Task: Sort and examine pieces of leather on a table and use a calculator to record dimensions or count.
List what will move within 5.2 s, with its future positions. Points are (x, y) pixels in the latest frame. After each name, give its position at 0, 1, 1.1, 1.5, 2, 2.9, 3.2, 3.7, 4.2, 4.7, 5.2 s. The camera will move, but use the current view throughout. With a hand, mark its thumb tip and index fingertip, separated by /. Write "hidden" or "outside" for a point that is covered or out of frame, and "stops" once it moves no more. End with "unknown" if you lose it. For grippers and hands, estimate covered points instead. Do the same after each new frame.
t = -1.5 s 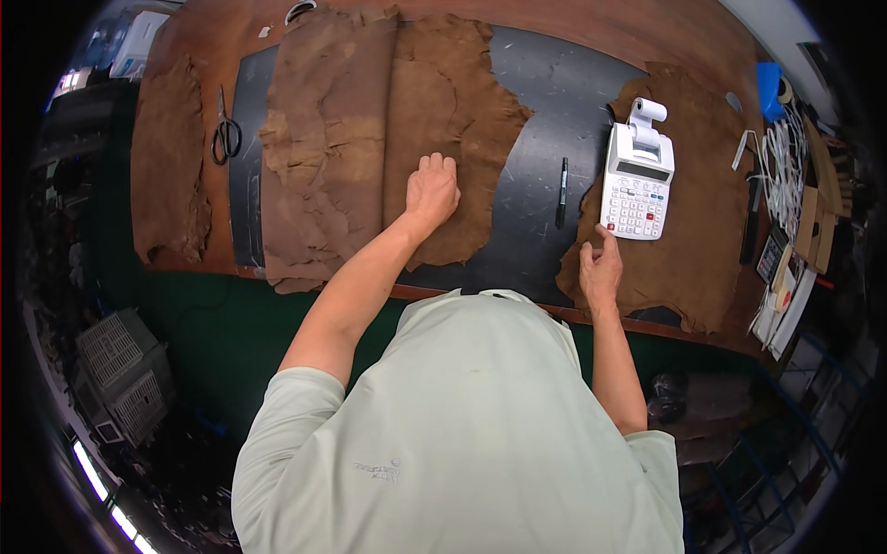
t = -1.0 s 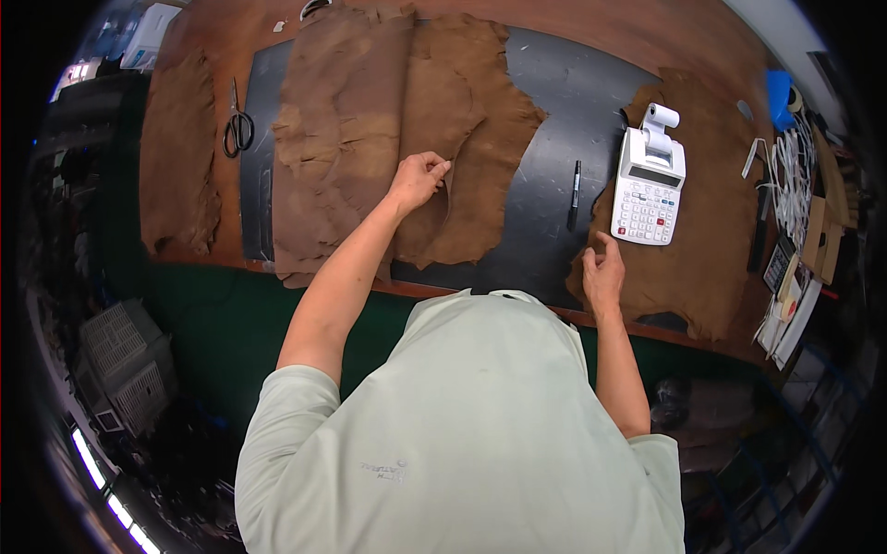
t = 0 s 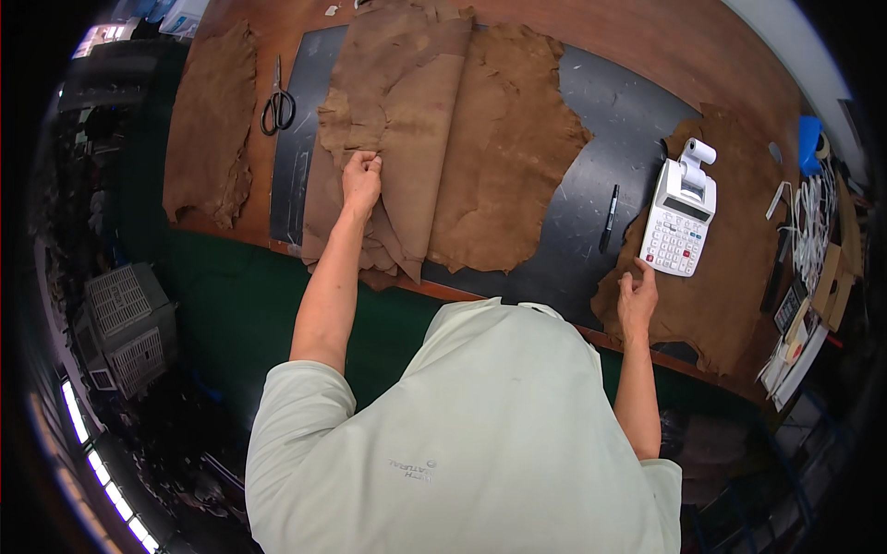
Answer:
brown leather hide with ragged edges: (402, 138) (399, 118) (399, 118) (399, 118) (399, 118) hidden hidden hidden hidden hidden hidden
small brown leather hide: (464, 145) (464, 145) (465, 134) (464, 130) (459, 122) (418, 119) (411, 117) (390, 131) (391, 133) (403, 118) (403, 115)
left hand: (378, 159)/(376, 158) (471, 199)/(468, 163) (463, 197)/(463, 162) (461, 175)/(462, 157) (464, 153)/(454, 154) (448, 158)/(432, 124) (424, 145)/(406, 113) (381, 144)/(385, 116) (385, 145)/(387, 116) (401, 140)/(399, 126) (394, 173)/(408, 131)
right hand: (628, 274)/(637, 259) (644, 270)/(659, 257) (645, 271)/(660, 259) (648, 269)/(662, 256) (657, 265)/(672, 254) (631, 278)/(642, 261) (637, 280)/(647, 266) (644, 285)/(655, 272) (650, 284)/(661, 272) (643, 283)/(658, 267) (643, 280)/(659, 265)

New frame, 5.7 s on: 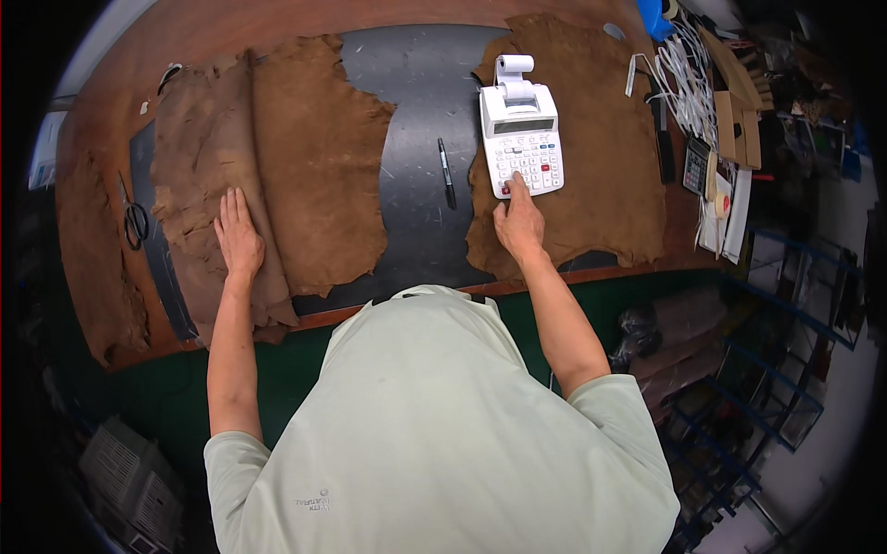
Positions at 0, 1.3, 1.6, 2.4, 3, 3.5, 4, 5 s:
large tan leather hide: (315, 166) (246, 176) (238, 195) (227, 201) (220, 191) (211, 193) stops
mottled brown leather hide: hidden (304, 173) (304, 173) (304, 173) (304, 173) (304, 173) (304, 173) (271, 166)
left hand: (243, 231)/(237, 188) (203, 202)/(206, 200) (185, 220)/(186, 219) (185, 223)/(184, 227) (180, 216)/(164, 216) (232, 187)/(215, 167) (217, 190)/(203, 173) (255, 172)/(252, 174)
right hand: (503, 205)/(511, 183) (490, 231)/(494, 210) (481, 224)/(485, 204) (498, 221)/(504, 203) (502, 203)/(512, 183) (517, 211)/(529, 194) (512, 197)/(523, 180) (489, 234)/(490, 221)

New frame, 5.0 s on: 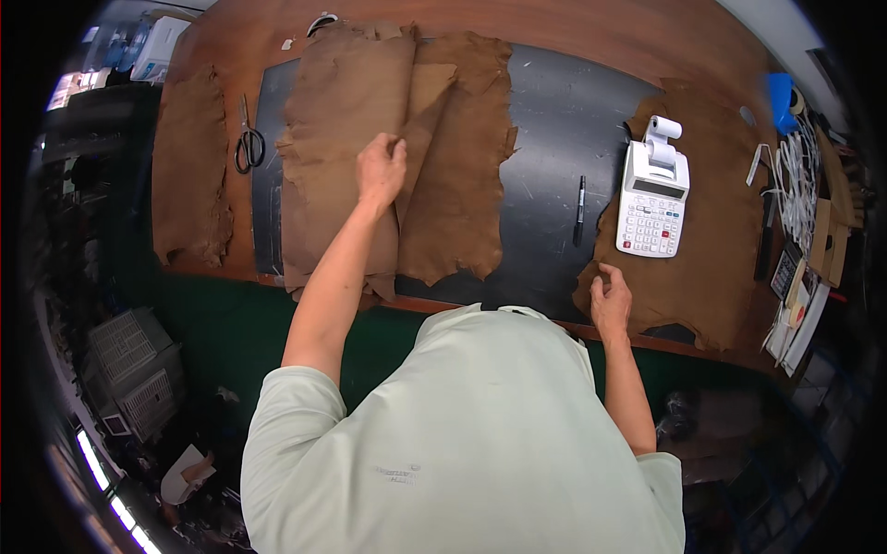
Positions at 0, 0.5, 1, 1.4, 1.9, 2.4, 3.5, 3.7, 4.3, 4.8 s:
mottled brown leather hide: (420, 145) (358, 161) (360, 147) (360, 147) (360, 147) (360, 147) hidden hidden hidden hidden
long brown leather hide: (464, 173) (464, 173) (464, 173) (464, 173) (464, 173) (464, 173) (353, 161) (350, 163) (351, 163) (352, 153)
left hand: (398, 144)/(394, 145) (346, 162)/(339, 166) (362, 160)/(340, 140) (400, 174)/(379, 143) (398, 176)/(376, 142) (423, 181)/(415, 148) (320, 199)/(324, 198) (320, 201)/(322, 201) (324, 197)/(321, 202) (320, 195)/(313, 202)
right hand: (598, 278)/(602, 266) (598, 271)/(601, 259) (622, 268)/(634, 253) (624, 264)/(638, 245) (634, 258)/(649, 242) (647, 260)/(661, 246) (608, 268)/(615, 254) (605, 266)/(611, 251) (617, 267)/(625, 252) (622, 254)/(634, 235)

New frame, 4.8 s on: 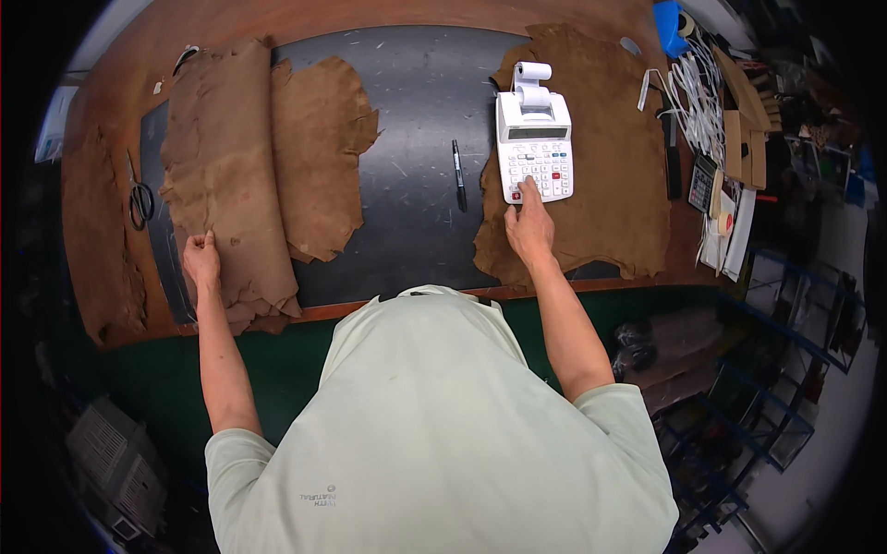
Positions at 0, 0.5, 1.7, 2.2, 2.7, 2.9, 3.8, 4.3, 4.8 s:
long brown leather hide: (226, 180) (222, 180) (207, 185) (207, 185) hidden hidden hidden hidden hidden
rounded brown leather hide: (319, 157) (319, 157) (317, 142) (278, 155) (235, 188) (238, 187) (225, 180) stops
left hand: (208, 231)/(204, 240) (206, 231)/(203, 240) (363, 161)/(354, 148) (248, 150)/(248, 163) (207, 181)/(208, 193) (207, 179)/(207, 188) (202, 179)/(190, 182) (278, 186)/(249, 161) (279, 187)/(246, 158)
right hand: (513, 208)/(522, 185) (527, 215)/(538, 196) (497, 232)/(504, 213) (497, 233)/(501, 219) (501, 225)/(503, 209) (506, 224)/(508, 209) (525, 212)/(537, 192) (529, 215)/(539, 195) (545, 208)/(555, 191)

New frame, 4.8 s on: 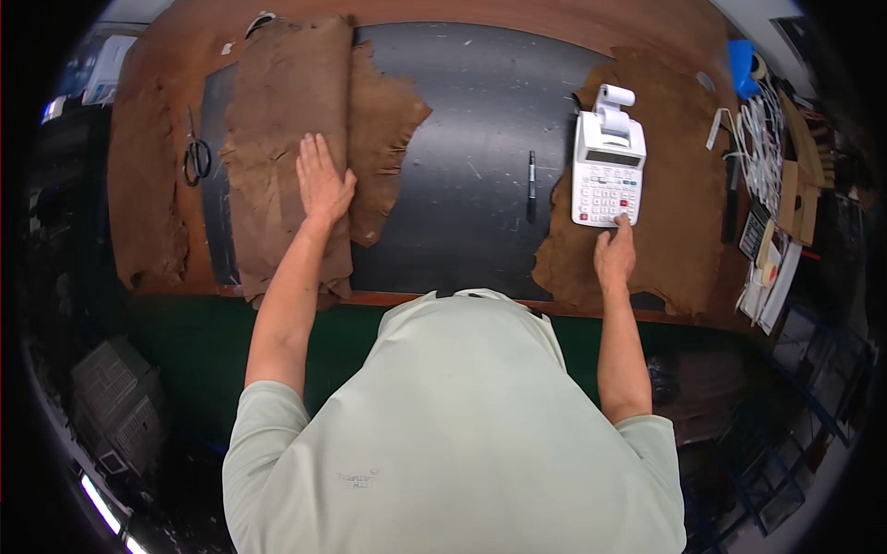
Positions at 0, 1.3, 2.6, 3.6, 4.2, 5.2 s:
small wrinkled brown leather hide: (381, 138) (306, 160) (303, 156) (307, 142) stops
left hand: (348, 168)/(317, 134) (294, 132)/(290, 135) (290, 135)/(281, 132) (342, 160)/(309, 132) (337, 158)/(306, 131) unknown
right hand: (608, 232)/(619, 216) (569, 248)/(574, 231) (585, 248)/(592, 232) (570, 248)/(574, 232) (576, 243)/(588, 221) (590, 229)/(599, 211)

